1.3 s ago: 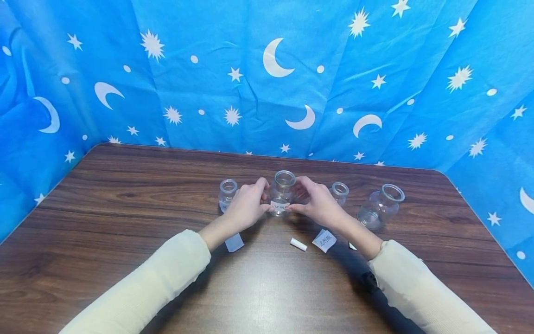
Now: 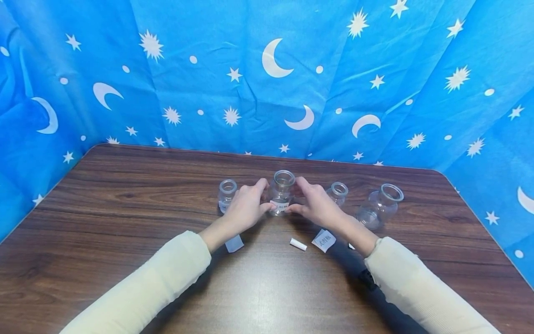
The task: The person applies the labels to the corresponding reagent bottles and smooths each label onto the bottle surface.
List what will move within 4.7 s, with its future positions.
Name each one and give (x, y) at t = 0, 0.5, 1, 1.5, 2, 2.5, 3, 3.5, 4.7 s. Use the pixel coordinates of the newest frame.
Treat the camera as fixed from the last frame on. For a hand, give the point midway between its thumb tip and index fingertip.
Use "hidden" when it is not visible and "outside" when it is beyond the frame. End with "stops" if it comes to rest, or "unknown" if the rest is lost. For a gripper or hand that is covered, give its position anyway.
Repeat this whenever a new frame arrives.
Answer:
left hand: (276, 198) (277, 200) (276, 202) (279, 198) (279, 198) (278, 202) (280, 202) (279, 200) (306, 231)
right hand: (290, 196) (291, 196) (292, 195) (291, 197) (292, 198) (292, 197) (293, 200) (296, 200) (330, 231)

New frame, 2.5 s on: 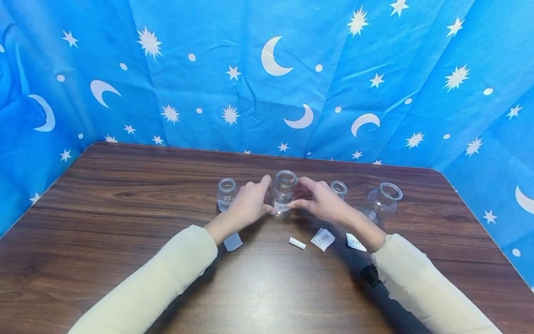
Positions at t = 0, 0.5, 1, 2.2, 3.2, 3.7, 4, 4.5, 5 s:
left hand: (277, 201) (279, 201) (278, 200) (305, 230) (320, 241) (321, 241) (321, 243) (320, 242) (322, 231)
right hand: (291, 196) (292, 199) (295, 199) (329, 230) (330, 237) (332, 237) (334, 237) (335, 236) (343, 232)

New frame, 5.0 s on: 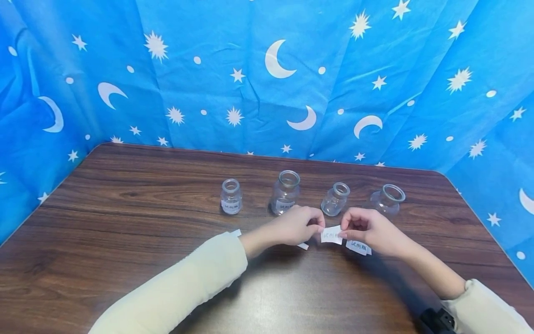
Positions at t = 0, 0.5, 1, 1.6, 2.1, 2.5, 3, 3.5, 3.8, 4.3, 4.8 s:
white printed label: (331, 236) (330, 233) (339, 242) (344, 237) (338, 229) (337, 223) (337, 217) (337, 213) stops
white label backing paper: hidden hidden (323, 235) (325, 247) stops
left hand: (325, 231) (322, 229) (316, 234) (327, 232) (333, 230) (331, 221) (330, 213) (330, 209) stops
right hand: (345, 232) (345, 232) (352, 237) (354, 234) (350, 227) (350, 225) (347, 220) (347, 216) stops

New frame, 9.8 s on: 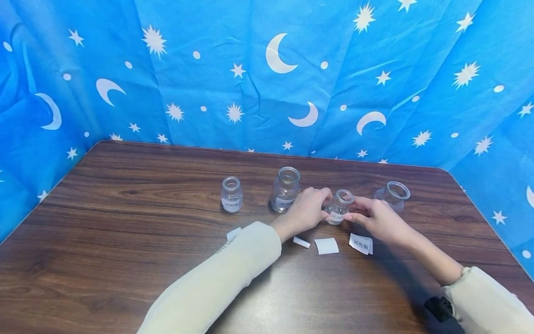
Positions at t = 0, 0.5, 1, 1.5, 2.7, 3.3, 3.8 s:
left hand: (335, 208) (336, 208) (336, 207) (334, 207) (358, 241) (360, 242) (355, 242)
right hand: (347, 211) (347, 212) (348, 212) (347, 211) (369, 243) stops

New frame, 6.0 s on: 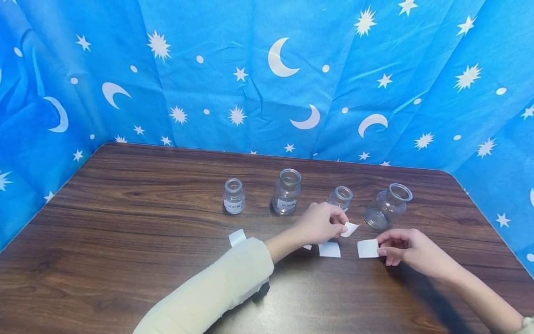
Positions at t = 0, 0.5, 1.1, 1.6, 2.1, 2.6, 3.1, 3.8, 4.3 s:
white printed label: (350, 229) (354, 230) (363, 241) (366, 234) (382, 229) (389, 225) (392, 223) stops
left hand: (350, 228) (353, 229) (361, 240) (358, 231) (372, 228) (380, 225) (384, 222) (388, 222) (392, 221)
right hand: (381, 245) (370, 234) (368, 234) (377, 236) (390, 231) (398, 227) (399, 224) stops

